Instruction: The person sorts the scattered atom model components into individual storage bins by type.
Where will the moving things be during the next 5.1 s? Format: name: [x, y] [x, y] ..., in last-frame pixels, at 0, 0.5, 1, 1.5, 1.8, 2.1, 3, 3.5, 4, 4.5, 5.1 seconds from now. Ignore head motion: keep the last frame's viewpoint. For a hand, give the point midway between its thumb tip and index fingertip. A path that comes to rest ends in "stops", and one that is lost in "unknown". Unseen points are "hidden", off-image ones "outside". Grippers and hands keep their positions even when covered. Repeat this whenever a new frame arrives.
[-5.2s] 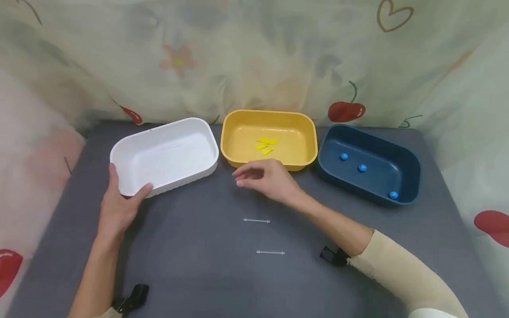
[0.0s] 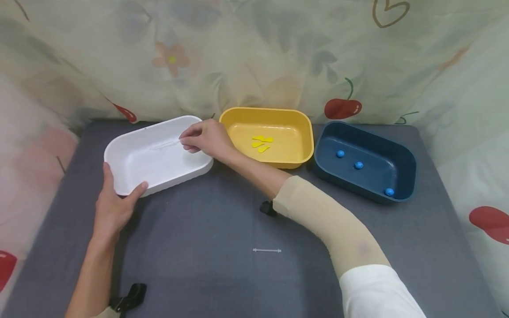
white plastic bond stick: [169, 144] [161, 147] [159, 152] [162, 156] [164, 155] [163, 154] [163, 149] stops
right hand: [184, 142] [173, 141] [172, 144] [176, 148] [179, 150] [179, 150] [173, 145] [186, 144] [208, 155] [233, 174] [258, 201]

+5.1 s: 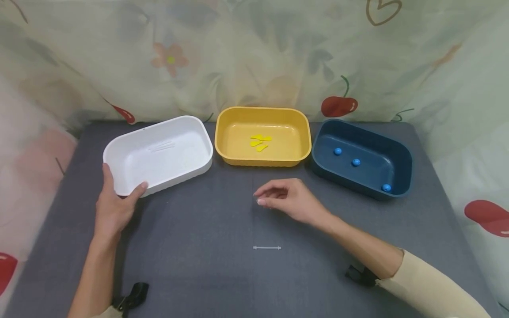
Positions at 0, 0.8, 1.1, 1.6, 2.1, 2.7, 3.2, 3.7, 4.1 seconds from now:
white plastic bond stick: [267, 247] [267, 247] [267, 247] [267, 247] [265, 245] [242, 232] [211, 205] [185, 173] [170, 153]
right hand: [257, 199] [275, 236] [277, 242] [276, 246] [274, 244] [250, 223] [223, 197] [199, 167] [187, 151]

